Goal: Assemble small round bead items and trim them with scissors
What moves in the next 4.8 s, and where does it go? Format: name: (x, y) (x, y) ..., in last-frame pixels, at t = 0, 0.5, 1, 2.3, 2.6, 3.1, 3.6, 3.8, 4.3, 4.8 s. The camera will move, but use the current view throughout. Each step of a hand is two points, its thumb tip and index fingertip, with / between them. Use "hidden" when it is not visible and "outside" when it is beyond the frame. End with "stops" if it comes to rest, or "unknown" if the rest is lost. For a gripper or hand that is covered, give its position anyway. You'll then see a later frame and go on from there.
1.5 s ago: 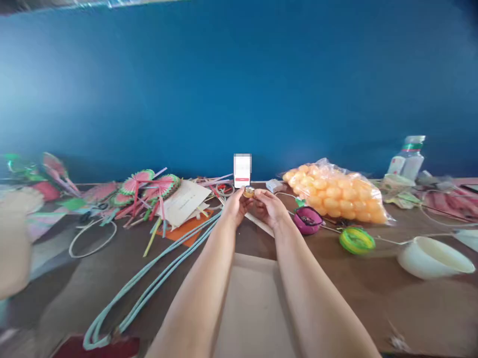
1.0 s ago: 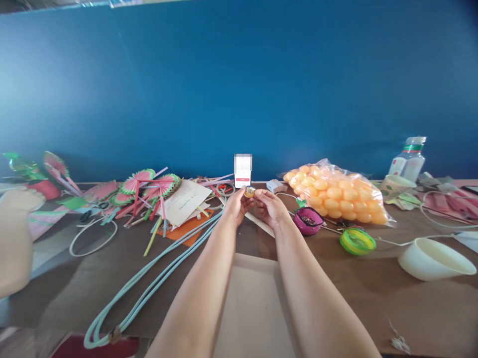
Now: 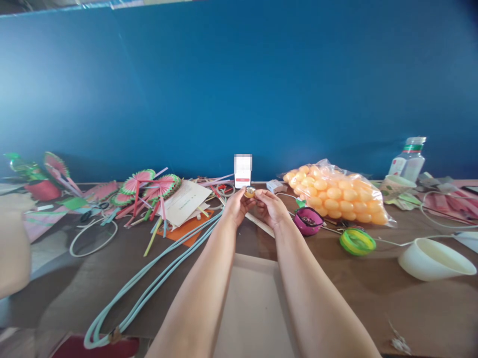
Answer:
small orange ball: (249, 194) (250, 193) (250, 193) (250, 193) (245, 191) (227, 193) (228, 194) stops
wooden-handled hammer: (264, 227) (264, 227) (264, 227) (264, 227) (264, 227) (273, 228) (265, 209) stops
left hand: (245, 185)/(250, 188) (245, 185)/(251, 189) (247, 185)/(251, 190) (247, 184)/(251, 190) (239, 182)/(243, 186) (220, 190)/(225, 191) stops
right hand: (256, 192)/(259, 194) (256, 192)/(259, 195) (255, 192)/(258, 194) (254, 190)/(260, 196) (254, 187)/(256, 195) (251, 217)/(252, 213) (253, 197)/(254, 191) stops

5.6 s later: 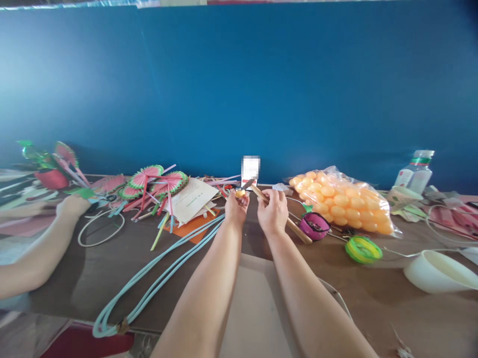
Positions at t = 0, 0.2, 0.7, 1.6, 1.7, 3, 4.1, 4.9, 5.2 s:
wooden-handled hammer: (277, 210) (277, 210) (277, 210) (276, 211) (277, 212) (278, 211) (268, 239) stops
right hand: (263, 199)/(262, 194) (263, 199)/(262, 194) (263, 199)/(262, 195) (262, 199)/(261, 194) (262, 199)/(261, 195) (262, 199)/(261, 194) (265, 214)/(268, 212) (262, 218)/(268, 215) (263, 215)/(270, 209)

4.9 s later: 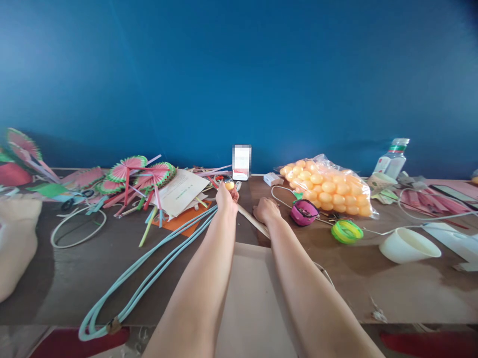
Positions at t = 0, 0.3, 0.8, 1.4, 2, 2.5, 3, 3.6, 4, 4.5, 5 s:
small orange ball: (229, 185) (229, 185) (231, 185) (232, 185) (231, 186) (233, 184) (246, 181) (252, 183) stops
left hand: (222, 181)/(229, 183) (222, 181)/(230, 182) (223, 181)/(231, 182) (224, 180)/(232, 183) (224, 180)/(232, 182) (226, 180)/(235, 181) (241, 173)/(247, 175) (251, 177)/(252, 178) (253, 175)/(253, 179) stops
right hand: (255, 207)/(260, 204) (256, 204)/(262, 198) (253, 208)/(261, 205) (259, 208)/(256, 205) (258, 193)/(256, 185) (259, 187)/(264, 183) (259, 185)/(258, 181) (258, 179)/(255, 180) (257, 179)/(253, 181) (257, 179)/(254, 183) (258, 180)/(257, 184)

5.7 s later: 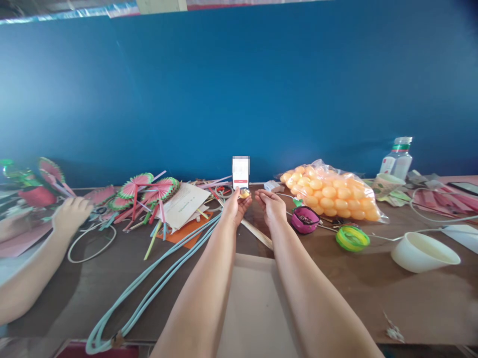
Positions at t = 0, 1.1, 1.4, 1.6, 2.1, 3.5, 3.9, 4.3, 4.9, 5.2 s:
right hand: (256, 191)/(262, 191) (252, 192)/(257, 189) (252, 192)/(256, 191) (253, 190)/(256, 191) (251, 189)/(254, 193) (249, 194)/(254, 197) (248, 195)/(251, 198) (247, 196)/(248, 196) (247, 197)/(245, 197) (250, 191)/(252, 194)

